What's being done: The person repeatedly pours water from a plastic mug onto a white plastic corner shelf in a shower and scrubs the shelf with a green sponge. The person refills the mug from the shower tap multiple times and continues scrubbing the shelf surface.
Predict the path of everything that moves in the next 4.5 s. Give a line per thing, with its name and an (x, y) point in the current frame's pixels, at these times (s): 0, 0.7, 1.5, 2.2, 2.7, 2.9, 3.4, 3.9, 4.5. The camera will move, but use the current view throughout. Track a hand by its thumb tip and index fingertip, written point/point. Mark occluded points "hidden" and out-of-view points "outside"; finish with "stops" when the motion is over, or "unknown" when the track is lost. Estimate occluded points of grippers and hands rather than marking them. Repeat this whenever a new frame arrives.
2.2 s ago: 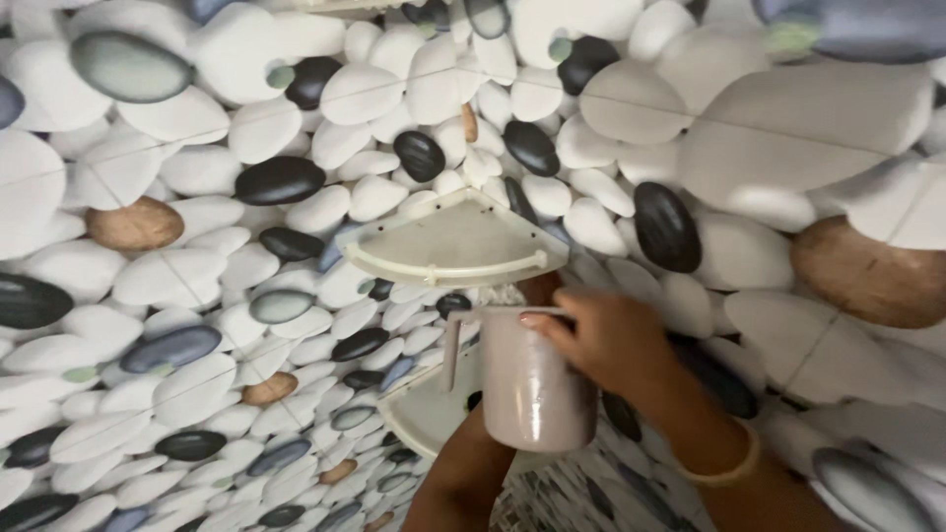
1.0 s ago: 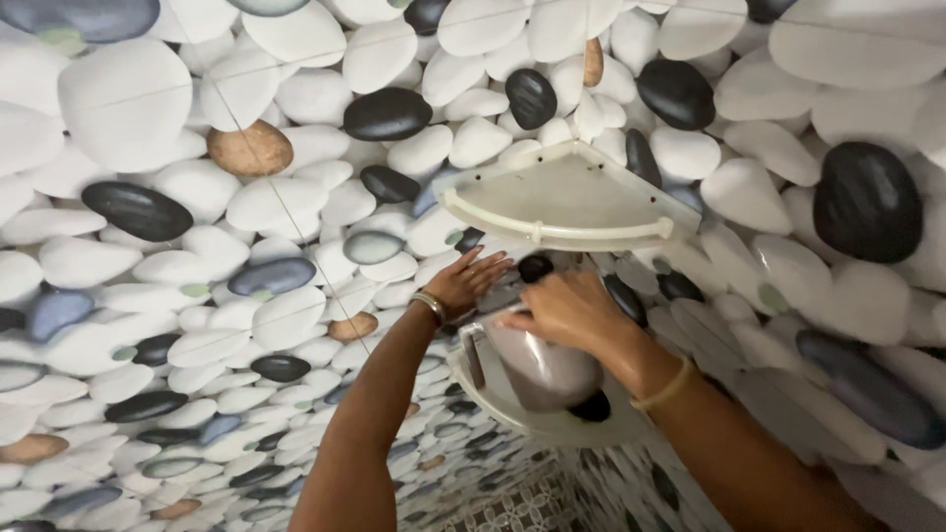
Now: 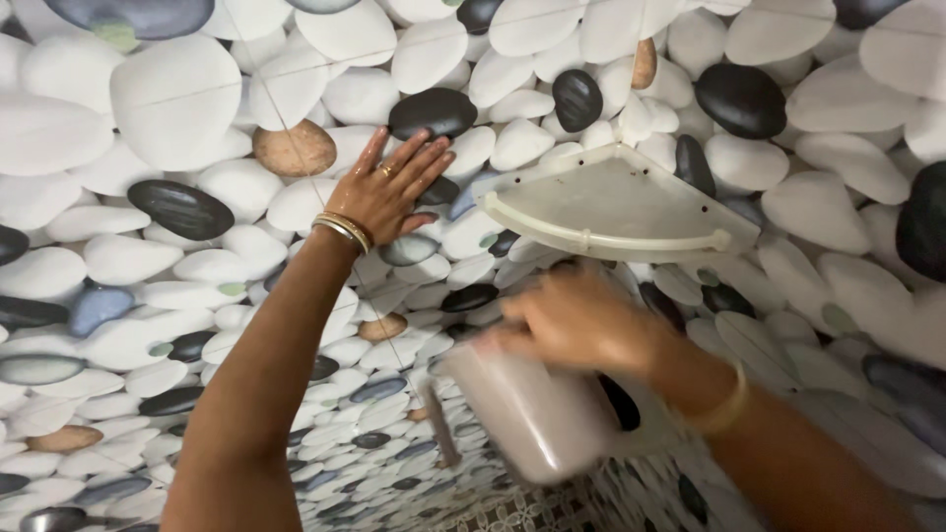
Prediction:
pale mauve plastic mug: (532, 406) (705, 163) (724, 451) (776, 498) outside (795, 493) (770, 525) (725, 374) (710, 433)
left hand: (436, 224)/(450, 156) (542, 137)/(569, 86) (706, 210)/(657, 164) (778, 202)/(791, 196) (748, 158)/(725, 160) (754, 201)/(770, 183) (682, 334)/(667, 288) (781, 369)/(742, 324) (672, 323)/(635, 292)
right hand: (490, 350)/(533, 336) (736, 73)/(791, 93) (731, 475)/(772, 437) outside/(820, 479) outside/(848, 497) (802, 511)/(819, 471) (785, 524)/(805, 493) (774, 305)/(797, 332) (770, 390)/(806, 410)

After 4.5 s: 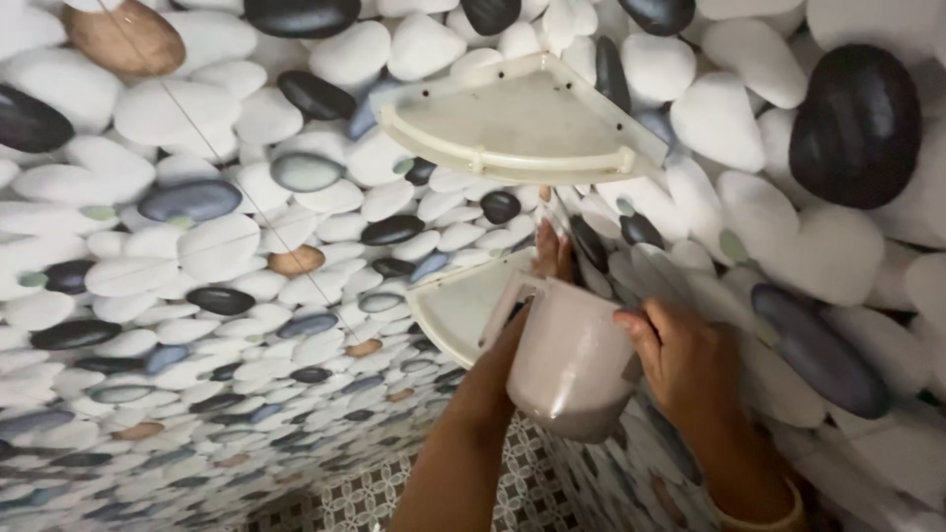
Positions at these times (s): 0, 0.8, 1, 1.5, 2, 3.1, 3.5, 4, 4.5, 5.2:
pale mauve plastic mug: (573, 359) (489, 268) (503, 282) (558, 373) (625, 401) (530, 321) (575, 370) (537, 453) (512, 380) (522, 370)
dark green scrub sponge: (542, 304) (542, 304) (542, 304) (547, 312) (553, 322) (465, 338) (469, 317) (391, 285) (391, 285) (437, 308)
left hand: (583, 259)/(552, 230) (453, 214)/(478, 185) (452, 250)/(482, 225) (478, 318)/(474, 288) (569, 327)/(554, 297) (474, 319)/(468, 294) (471, 326)/(491, 306) (499, 329)/(516, 304) (508, 299)/(486, 263) (550, 341)/(549, 316)
right hand: (624, 320)/(655, 336) (444, 236)/(475, 204) (476, 254)/(510, 230) (558, 356)/(593, 343) (622, 415)/(654, 398) (547, 279)/(569, 283) (584, 337)/(615, 333) (522, 394)/(551, 403) (489, 345)/(524, 328) (494, 325)/(532, 319)

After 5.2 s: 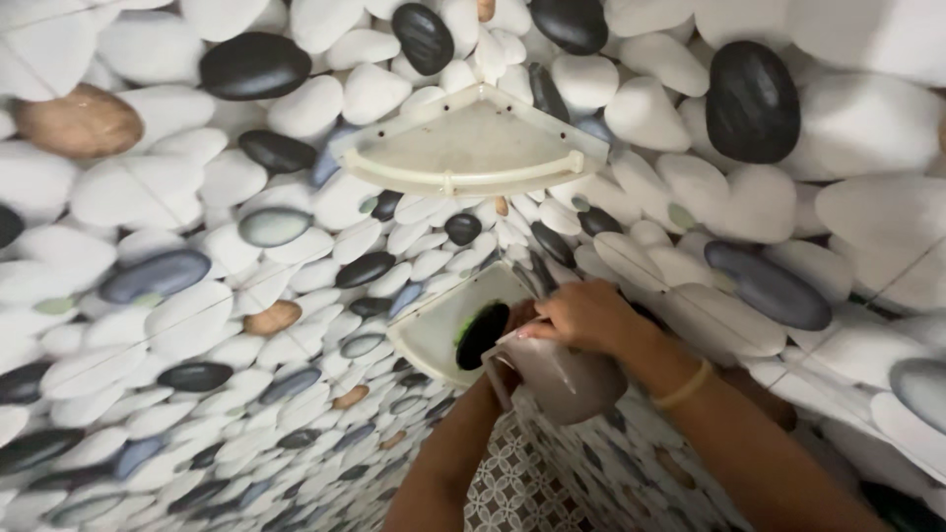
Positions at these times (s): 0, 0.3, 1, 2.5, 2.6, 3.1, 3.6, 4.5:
pale mauve plastic mug: (565, 372) (591, 366) (601, 327) (603, 262) (605, 263) (614, 292) (561, 407) outside
dark green scrub sponge: (480, 335) (515, 359) (520, 344) (500, 418) (502, 429) (534, 472) outside hidden
left hand: (564, 340)/(555, 317) (572, 358)/(567, 339) (532, 366)/(526, 356) (474, 425)/(471, 406) (479, 438)/(475, 418) (510, 471)/(504, 449) outside/(487, 522) outside
right hand: (528, 337)/(558, 322) (533, 351)/(565, 316) (551, 359)/(554, 310) (581, 342)/(569, 314) (586, 342)/(575, 316) (604, 374)/(587, 339) (586, 460)/(562, 419) outside

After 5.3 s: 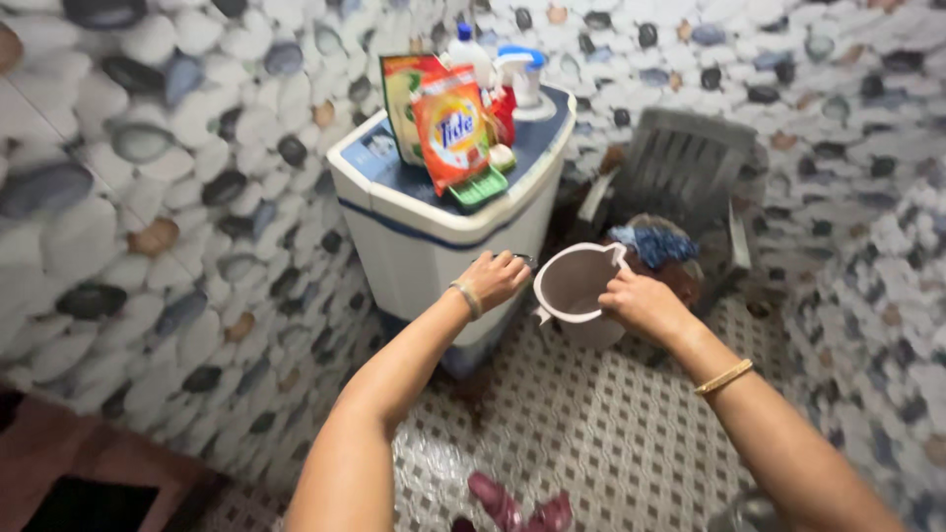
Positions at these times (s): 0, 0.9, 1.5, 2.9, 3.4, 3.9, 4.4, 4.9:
pale mauve plastic mug: (582, 294) (584, 254) (685, 319) (930, 478) outside outside outside outside
dark green scrub sponge: (523, 262) (397, 190) (376, 167) hidden hidden hidden hidden hidden
left hand: (514, 280)/(516, 273) (387, 191)/(387, 186) (379, 188)/(368, 153) (921, 458)/(886, 421) outside/(942, 415) outside outside outside/(942, 419)
right hand: (610, 317)/(613, 312) (605, 273)/(601, 274) (695, 351)/(700, 343) outside outside outside outside outside

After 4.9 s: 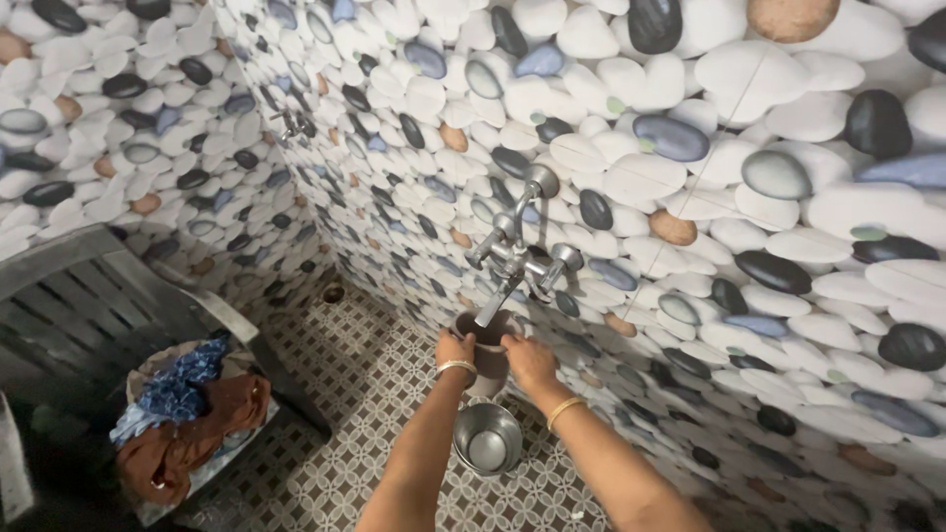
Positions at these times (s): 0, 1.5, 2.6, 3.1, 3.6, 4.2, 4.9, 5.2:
left hand: (473, 332)/(450, 329) (467, 336)/(444, 329) (462, 338)/(442, 332) (459, 334)/(441, 327) (450, 332)/(436, 326) (476, 330)/(467, 333) (455, 345)/(440, 335) (458, 349)/(441, 337)
right hand: (508, 353)/(508, 348) (496, 367)/(497, 353) (479, 367)/(491, 359) (476, 365)/(488, 359) (471, 371)/(484, 361) (475, 373)/(484, 365) (483, 371)/(491, 357) (505, 342)/(514, 332)

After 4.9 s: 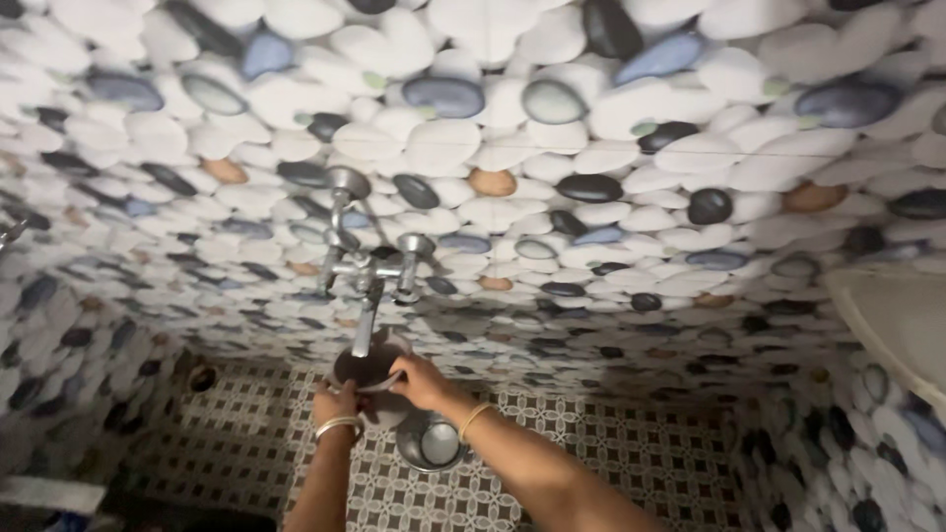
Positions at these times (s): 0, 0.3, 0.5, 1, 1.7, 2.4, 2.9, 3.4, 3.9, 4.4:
pale mauve plastic mug: (374, 377) (376, 382) (380, 377) (384, 386) (387, 400) (393, 388) (508, 381) (665, 360) (755, 296) (741, 288)
left hand: (354, 379)/(335, 376) (358, 381)/(336, 378) (364, 380)/(344, 379) (366, 386)/(351, 386) (370, 398)/(359, 399) (378, 392)/(357, 384) (482, 374)/(468, 357) (632, 324)/(626, 316) (754, 289)/(732, 255) (740, 271)/(718, 244)
right hand: (391, 389)/(393, 372) (400, 350)/(405, 334) (396, 303)/(396, 306) (403, 285)/(400, 295) (406, 287)/(401, 299) (402, 312)/(392, 274) (558, 326)/(555, 304) (759, 313)/(780, 290) (742, 254)/(765, 239) (739, 258)/(748, 250)

